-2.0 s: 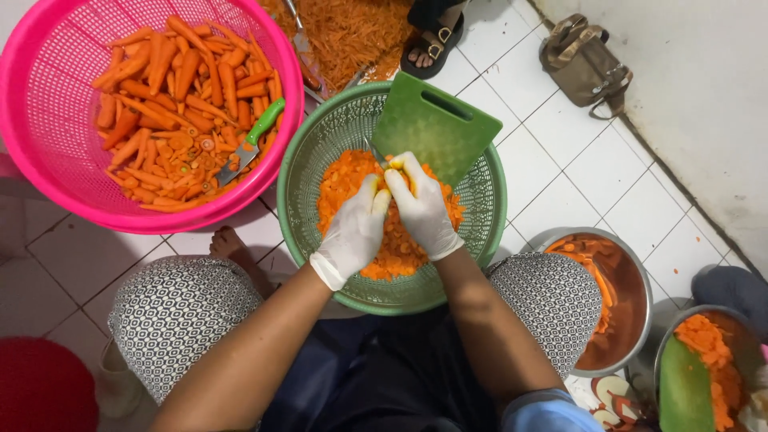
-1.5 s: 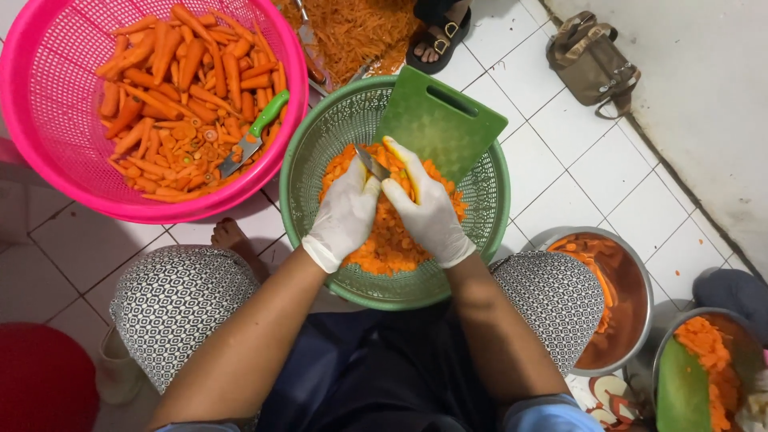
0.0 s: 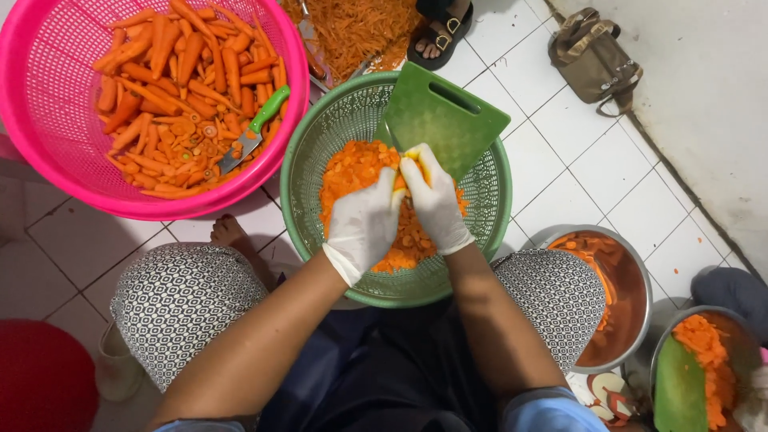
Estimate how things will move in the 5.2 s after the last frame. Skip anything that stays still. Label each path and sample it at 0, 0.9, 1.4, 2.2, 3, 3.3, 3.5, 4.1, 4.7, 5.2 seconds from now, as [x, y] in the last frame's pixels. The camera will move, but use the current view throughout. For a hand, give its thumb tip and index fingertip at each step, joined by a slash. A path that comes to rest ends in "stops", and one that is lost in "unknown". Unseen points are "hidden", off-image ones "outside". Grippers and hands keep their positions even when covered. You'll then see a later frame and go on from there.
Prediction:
small paring knife with dark purple handle: [395, 142] [377, 165] [390, 149] [382, 151] [383, 158] [388, 152] [382, 161] [375, 163] [370, 170] [380, 155]
left hand: [398, 193]/[391, 180] [389, 178]/[383, 171] [395, 186]/[391, 179] [391, 182]/[395, 179] [389, 180]/[398, 177] [397, 195]/[397, 196] [388, 181]/[391, 186] [379, 185]/[390, 183] [382, 186]/[393, 176] [394, 196]/[395, 185]
right hand: [405, 167]/[400, 166] [389, 184]/[384, 145] [401, 176]/[397, 170] [394, 176]/[390, 156] [393, 178]/[392, 160] [397, 173]/[397, 172] [393, 183]/[388, 154] [387, 188]/[387, 144] [383, 193]/[382, 149] [388, 177]/[393, 169]

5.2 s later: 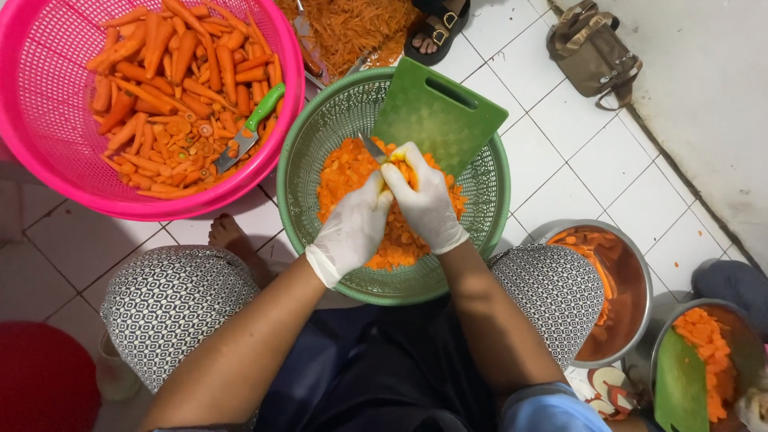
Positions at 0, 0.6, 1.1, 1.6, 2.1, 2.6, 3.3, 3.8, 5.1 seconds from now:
small paring knife with dark purple handle: [376, 151] [370, 157] [363, 167] [369, 156] [361, 166] [362, 165] [362, 167] [364, 162] [384, 210]
short peeled carrot piece: hidden hidden hidden [364, 182] [357, 183] [361, 187] [350, 172] [366, 183] hidden
left hand: [390, 193]/[391, 182] [382, 187]/[388, 184] [374, 185]/[377, 185] [375, 181]/[375, 179] [372, 185]/[378, 189] [380, 184]/[380, 193] [368, 177]/[369, 178] [383, 196]/[388, 197] [104, 154]/[105, 154]
right hand: [383, 174]/[389, 166] [382, 180]/[385, 165] [374, 186]/[376, 152] [382, 180]/[385, 153] [371, 185]/[374, 150] [373, 184]/[383, 162] [374, 182]/[369, 134] [379, 189]/[381, 171] [397, 212]/[405, 208]

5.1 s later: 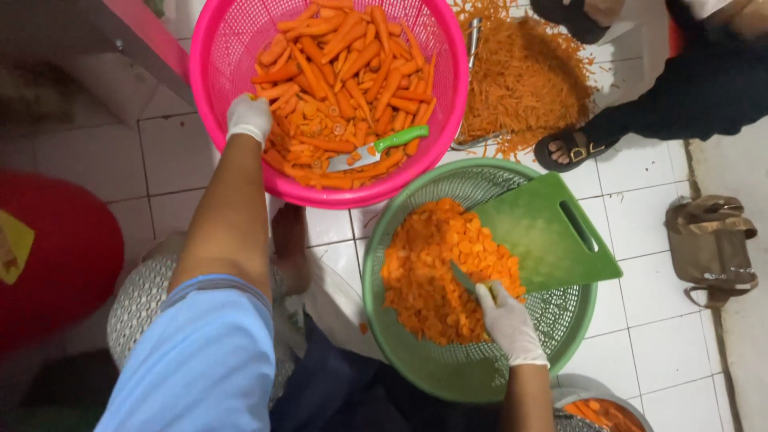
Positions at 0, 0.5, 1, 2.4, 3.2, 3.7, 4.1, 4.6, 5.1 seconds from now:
small paring knife with dark purple handle: [466, 280] [452, 282] [460, 274] [577, 265] [548, 271] [521, 273] [481, 257] [444, 176] [590, 277]
thick peeled carrot: hidden hidden [290, 99] [514, 248] [522, 270] [500, 282] [468, 278] [445, 214] [479, 233]
left hand: [258, 104]/[255, 102] [299, 112]/[284, 111] [301, 128]/[298, 114] [518, 257]/[523, 253] [533, 283]/[514, 267] [511, 296]/[496, 281] [480, 281]/[470, 284] [457, 231]/[439, 209] [492, 251]/[491, 225]
right hand: [481, 291]/[485, 288] [463, 292]/[465, 294] [464, 287]/[465, 300] [575, 291]/[558, 263] [551, 309]/[558, 260] [527, 299]/[506, 282] [490, 280]/[472, 282] [438, 162]/[435, 168] [622, 285]/[572, 237]

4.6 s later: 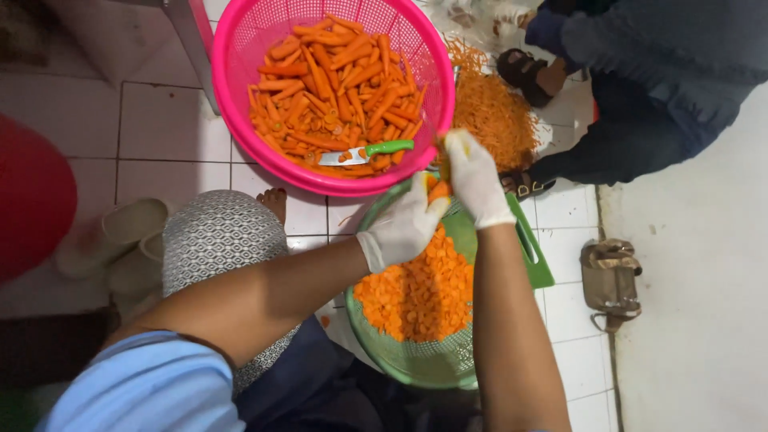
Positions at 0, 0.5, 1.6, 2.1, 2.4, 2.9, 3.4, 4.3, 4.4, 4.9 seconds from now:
small paring knife with dark purple handle: [445, 158] [550, 233] [482, 229] [495, 232] [499, 233] [498, 236] [502, 230] [490, 237] stops
thick peeled carrot: [438, 192] [468, 205] [473, 237] [478, 235] [486, 244] [485, 249] [483, 253] hidden hidden hidden
left hand: [448, 204]/[431, 189] [479, 216]/[474, 203] [479, 244]/[471, 239] [487, 248]/[482, 245] [495, 250]/[493, 244] [490, 237]/[478, 242] [482, 264]/[478, 254] [478, 254]/[474, 250] [467, 266]/[468, 262] [486, 245]/[482, 243]
right hand: [444, 145]/[438, 152] [573, 234]/[539, 207] [485, 251]/[484, 227] [502, 257]/[506, 224] [505, 256]/[504, 232] [503, 250]/[510, 219] [505, 251]/[501, 243] [495, 257]/[503, 235] [496, 252]/[497, 243] [496, 257]/[501, 232]

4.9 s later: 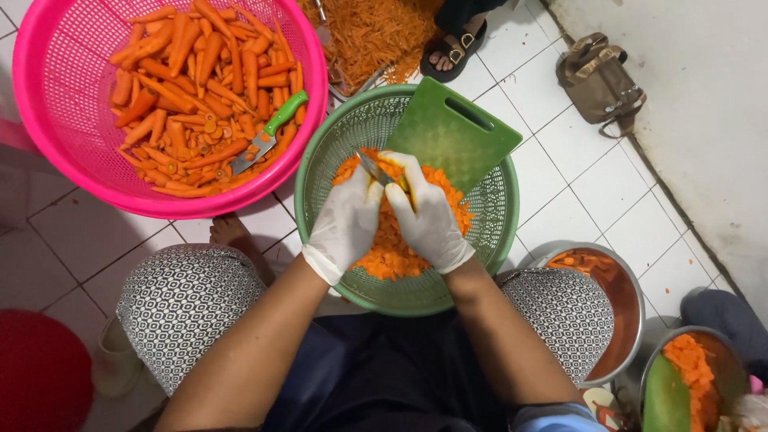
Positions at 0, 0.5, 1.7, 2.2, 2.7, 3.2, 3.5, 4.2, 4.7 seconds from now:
small paring knife with dark purple handle: [376, 169] [378, 171] [376, 168] [370, 170] [373, 169] [385, 158] [377, 169] [396, 160] [378, 168]
left hand: [380, 182]/[381, 178] [380, 176]/[383, 178] [382, 186]/[386, 184] [376, 173]/[382, 177] [382, 183]/[383, 172] [395, 194]/[389, 183] [384, 183]/[386, 182] [389, 190]/[386, 176] [384, 180]/[388, 175]
right hand: [390, 191]/[382, 161] [392, 187]/[382, 146] [392, 191]/[386, 159] [388, 190]/[382, 148] [392, 194]/[385, 152] [396, 180]/[394, 167] [391, 190]/[383, 148] [403, 175]/[396, 163] [389, 189]/[388, 139]

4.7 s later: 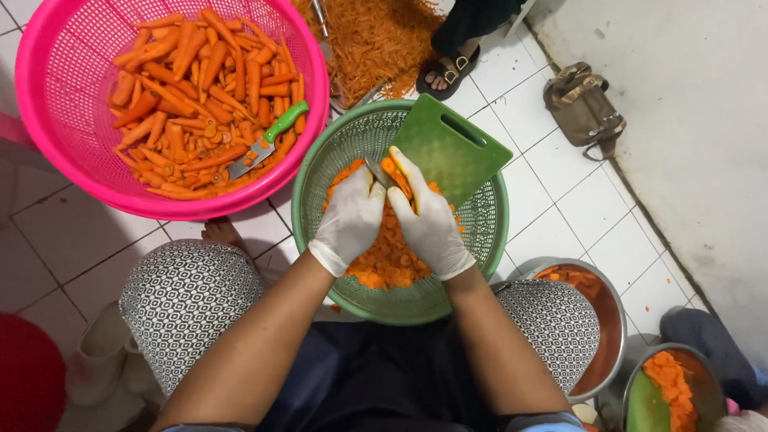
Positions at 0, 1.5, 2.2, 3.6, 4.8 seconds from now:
left hand: [384, 186]/[388, 182] [383, 191]/[386, 193] [383, 182]/[388, 184] [378, 189]/[384, 190] [390, 202]/[393, 199]
right hand: [390, 194]/[390, 146] [392, 197]/[393, 150] [393, 196]/[392, 152] [385, 196]/[390, 158] [386, 196]/[395, 171]

